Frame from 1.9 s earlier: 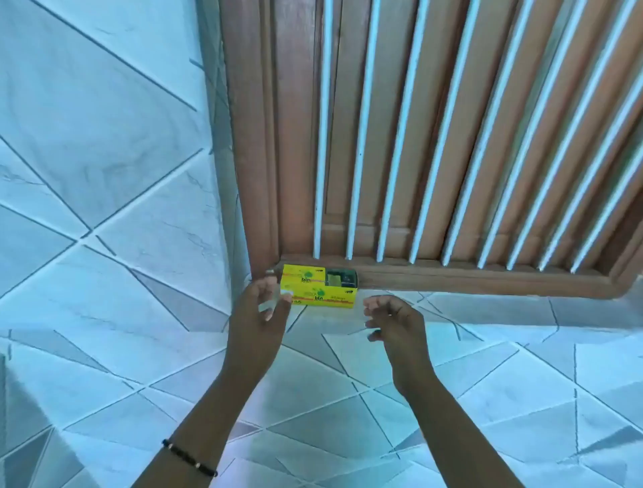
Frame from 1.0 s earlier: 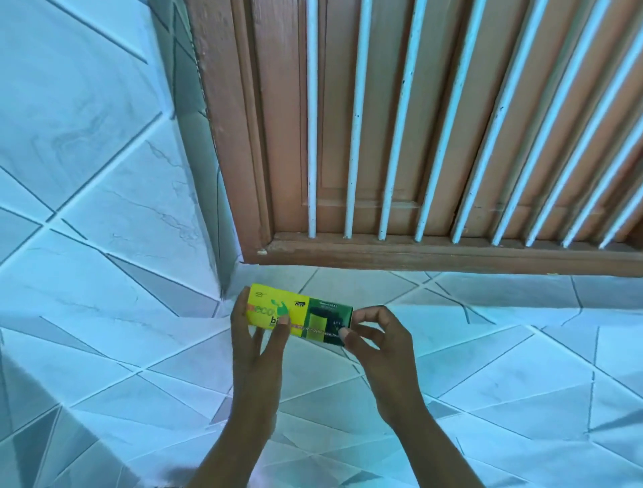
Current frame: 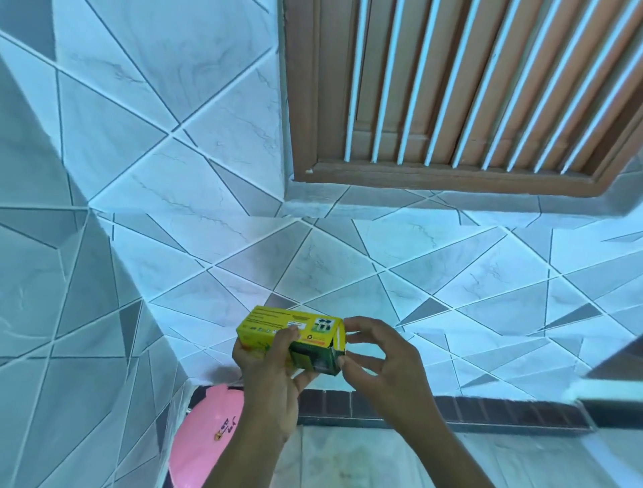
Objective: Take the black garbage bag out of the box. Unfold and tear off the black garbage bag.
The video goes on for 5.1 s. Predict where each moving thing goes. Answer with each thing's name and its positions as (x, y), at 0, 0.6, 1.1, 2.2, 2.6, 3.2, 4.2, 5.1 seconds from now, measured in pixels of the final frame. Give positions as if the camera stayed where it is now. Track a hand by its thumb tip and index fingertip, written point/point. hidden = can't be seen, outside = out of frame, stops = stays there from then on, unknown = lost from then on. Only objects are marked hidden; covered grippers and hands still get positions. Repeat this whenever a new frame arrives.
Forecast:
yellow and green cardboard box: (292, 338) (298, 326) (303, 318) (293, 251) (332, 173) (342, 179) (343, 184) (343, 184)
roll of black garbage bags: hidden hidden hidden (400, 270) (418, 225) (416, 219) (381, 335) (438, 404)
left hand: (295, 326)/(268, 317) (304, 312)/(267, 308) (314, 308)/(265, 301) (292, 243)/(260, 244) (338, 160)/(304, 172) (341, 171)/(303, 169) (372, 335)/(378, 335) (305, 341)/(314, 352)
right hand: (342, 359)/(340, 325) (378, 354)/(347, 313) (375, 335)/(353, 316) (423, 294)/(416, 282) (434, 248)/(432, 236) (433, 236)/(428, 227) (383, 325)/(379, 331) (413, 370)/(410, 362)

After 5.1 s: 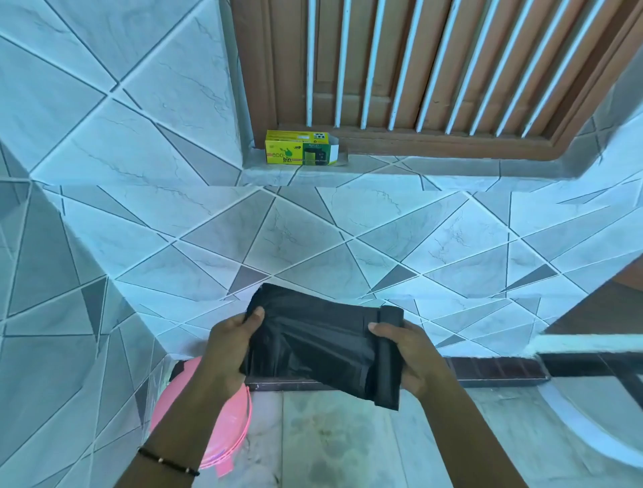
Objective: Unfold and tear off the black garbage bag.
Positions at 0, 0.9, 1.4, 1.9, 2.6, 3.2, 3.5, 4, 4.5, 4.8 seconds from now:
roll of black garbage bags: (388, 357) (361, 354) (396, 345) (380, 334) (382, 322) (403, 295) (368, 295) (400, 293) (390, 286) (386, 281)
single black garbage bag: (306, 340) (307, 324) (309, 347) (328, 357) (307, 366) (330, 305) (323, 326) (321, 319) (317, 346) (311, 355)
left hand: (262, 306)/(272, 316) (286, 303)/(289, 298) (252, 327)/(255, 329) (324, 285)/(319, 309) (355, 283)/(350, 291) (312, 256)/(305, 265) (351, 263)/(342, 270) (336, 269)/(325, 269) (351, 307)/(336, 302) (349, 309)/(347, 307)
right hand: (365, 328)/(365, 321) (350, 337)/(344, 335) (373, 308)/(372, 309) (357, 299)/(341, 304) (358, 294)/(341, 293) (393, 285)/(370, 271) (356, 278)/(340, 272) (380, 296)/(364, 275) (356, 276)/(358, 272) (353, 273)/(362, 268)

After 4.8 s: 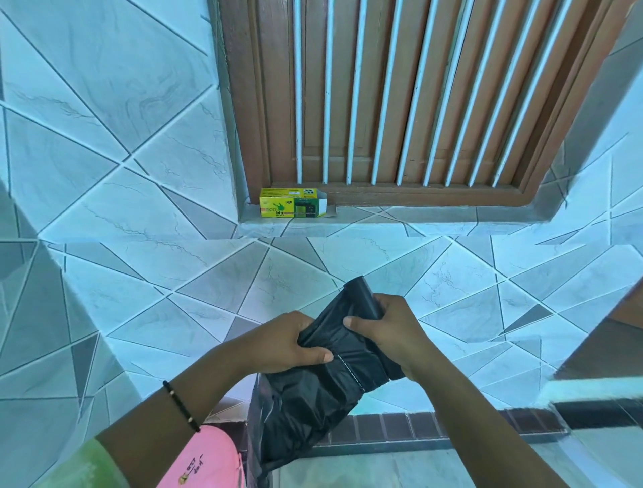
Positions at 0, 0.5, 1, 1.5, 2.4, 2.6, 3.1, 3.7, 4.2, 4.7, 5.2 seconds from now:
roll of black garbage bags: (373, 324) (383, 316) (365, 322) (370, 318) (381, 319) (382, 311) (376, 326) (374, 320) (380, 315) (383, 327) (393, 319)
single black garbage bag: (301, 405) (297, 390) (309, 315) (324, 319) (279, 318) (286, 303) (275, 321) (258, 400) (267, 402) (271, 347) (254, 397)
left hand: (338, 353)/(336, 352) (282, 308)/(277, 311) (316, 327)/(321, 327) (313, 316)/(331, 317) (303, 314)/(308, 311) (307, 301)/(308, 296) (317, 317)/(314, 310) (325, 333)/(317, 333) (311, 319)/(311, 308) (301, 327)/(305, 324) (271, 312)/(279, 315)
right hand: (341, 317)/(349, 312) (357, 298)/(359, 299) (345, 316)/(334, 308) (348, 311)/(338, 305) (359, 325)/(353, 307) (360, 304)/(351, 293) (344, 321)/(340, 309) (348, 339)/(348, 319) (347, 323)/(350, 304) (352, 330)/(352, 315) (369, 324)/(368, 305)

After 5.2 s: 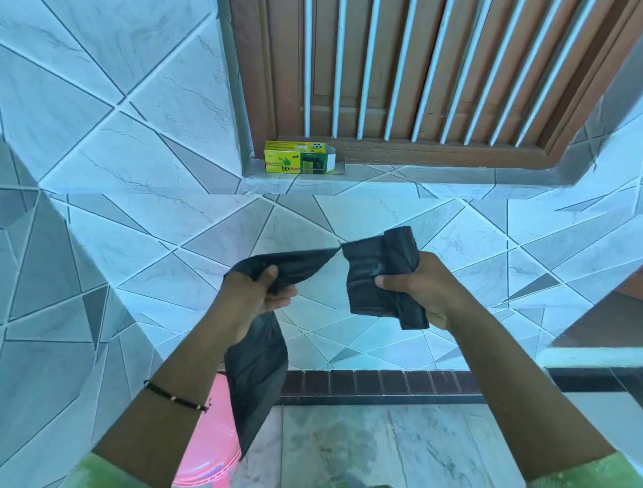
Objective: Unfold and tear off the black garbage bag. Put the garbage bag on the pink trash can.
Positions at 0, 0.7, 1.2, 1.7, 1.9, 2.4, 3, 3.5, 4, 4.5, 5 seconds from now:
yellow and green cardboard box: (298, 158) (298, 158) (298, 158) (298, 158) (298, 158) (298, 158) (298, 158) (298, 158) (313, 155) (319, 154) (319, 148)
roll of black garbage bags: (400, 278) (437, 283) (400, 273) (351, 282) (331, 285) (306, 279) (305, 243) (352, 186) (362, 178) (387, 128) (373, 139)
single black garbage bag: (257, 347) (272, 309) (257, 303) (315, 357) (295, 329) (290, 336) (261, 292) (261, 230) (278, 204) (294, 201) (299, 196)
left hand: (275, 267)/(283, 270) (230, 261)/(244, 258) (268, 272)/(264, 278) (323, 275)/(319, 276) (300, 265)/(291, 269) (268, 244)/(295, 283) (295, 250)/(286, 235) (298, 168)/(277, 179) (309, 169)/(294, 137) (322, 170)/(302, 143) (325, 164)/(305, 136)
right hand: (375, 282)/(375, 263) (414, 291)/(404, 274) (381, 256)/(368, 247) (345, 255)/(334, 252) (340, 281)/(344, 264) (337, 282)/(337, 277) (336, 235)/(328, 237) (369, 194)/(370, 174) (377, 179)/(376, 167) (404, 137)/(407, 119) (391, 143)/(384, 128)

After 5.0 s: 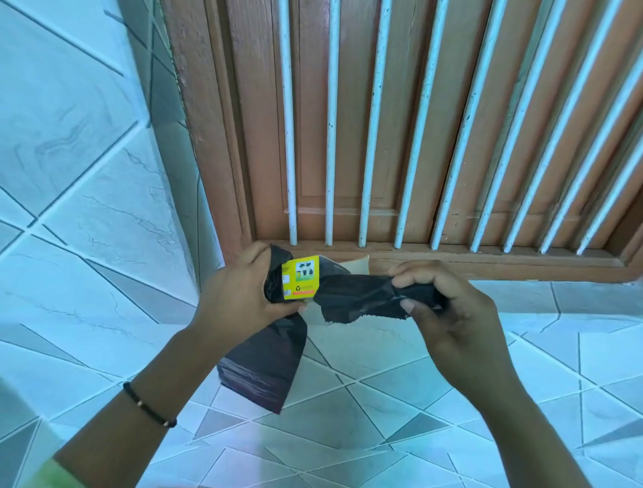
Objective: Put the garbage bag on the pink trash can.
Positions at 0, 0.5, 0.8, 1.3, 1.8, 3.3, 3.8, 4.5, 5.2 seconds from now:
yellow and green cardboard box: (298, 279) (309, 334) (311, 354) (312, 337) (322, 334) (318, 307) (313, 328) (301, 344) (313, 357)
roll of black garbage bags: (374, 296) (397, 324) (389, 343) (366, 319) (354, 327) (375, 297) (359, 313) (346, 318) hidden
single black garbage bag: (264, 357) (271, 411) (258, 441) (270, 439) (266, 425) (290, 371) (308, 395) (303, 417) (309, 432)
left hand: (307, 304)/(280, 262) (321, 368)/(302, 311) (320, 388)/(305, 328) (326, 367)/(299, 317) (329, 358)/(302, 312) (268, 279)/(303, 286) (266, 305)/(305, 322) (260, 325)/(291, 338) (265, 333)/(296, 351)
right hand: (403, 297)/(390, 287) (432, 316)/(415, 311) (422, 333)/(394, 338) (386, 330)/(399, 301) (378, 351)/(357, 328) (361, 326)/(374, 325) (343, 346)/(345, 308) (356, 336)/(363, 312) (350, 338)/(358, 317)

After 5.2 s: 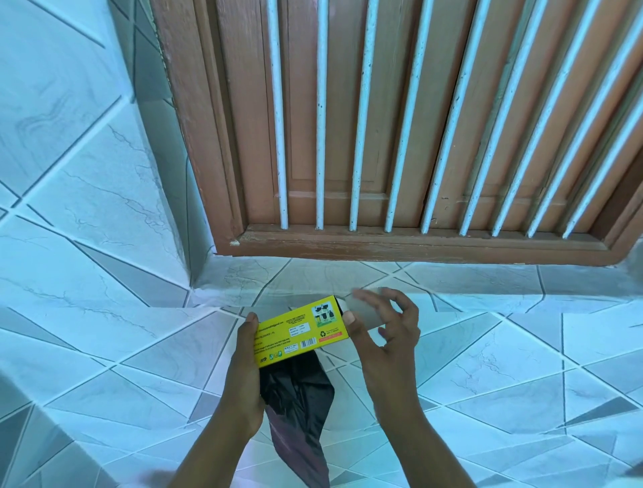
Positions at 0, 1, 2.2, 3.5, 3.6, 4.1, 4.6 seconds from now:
yellow and green cardboard box: (299, 331) (310, 328) (297, 257) (277, 311) stops
single black garbage bag: (298, 408) (305, 411) (269, 376) outside hidden hidden hidden
left hand: (255, 313)/(286, 330) (259, 307)/(291, 330) (237, 314)/(251, 316) outside unknown
right hand: (338, 315)/(347, 295) (351, 313)/(354, 291) (322, 270)/(342, 245) outside outside unknown

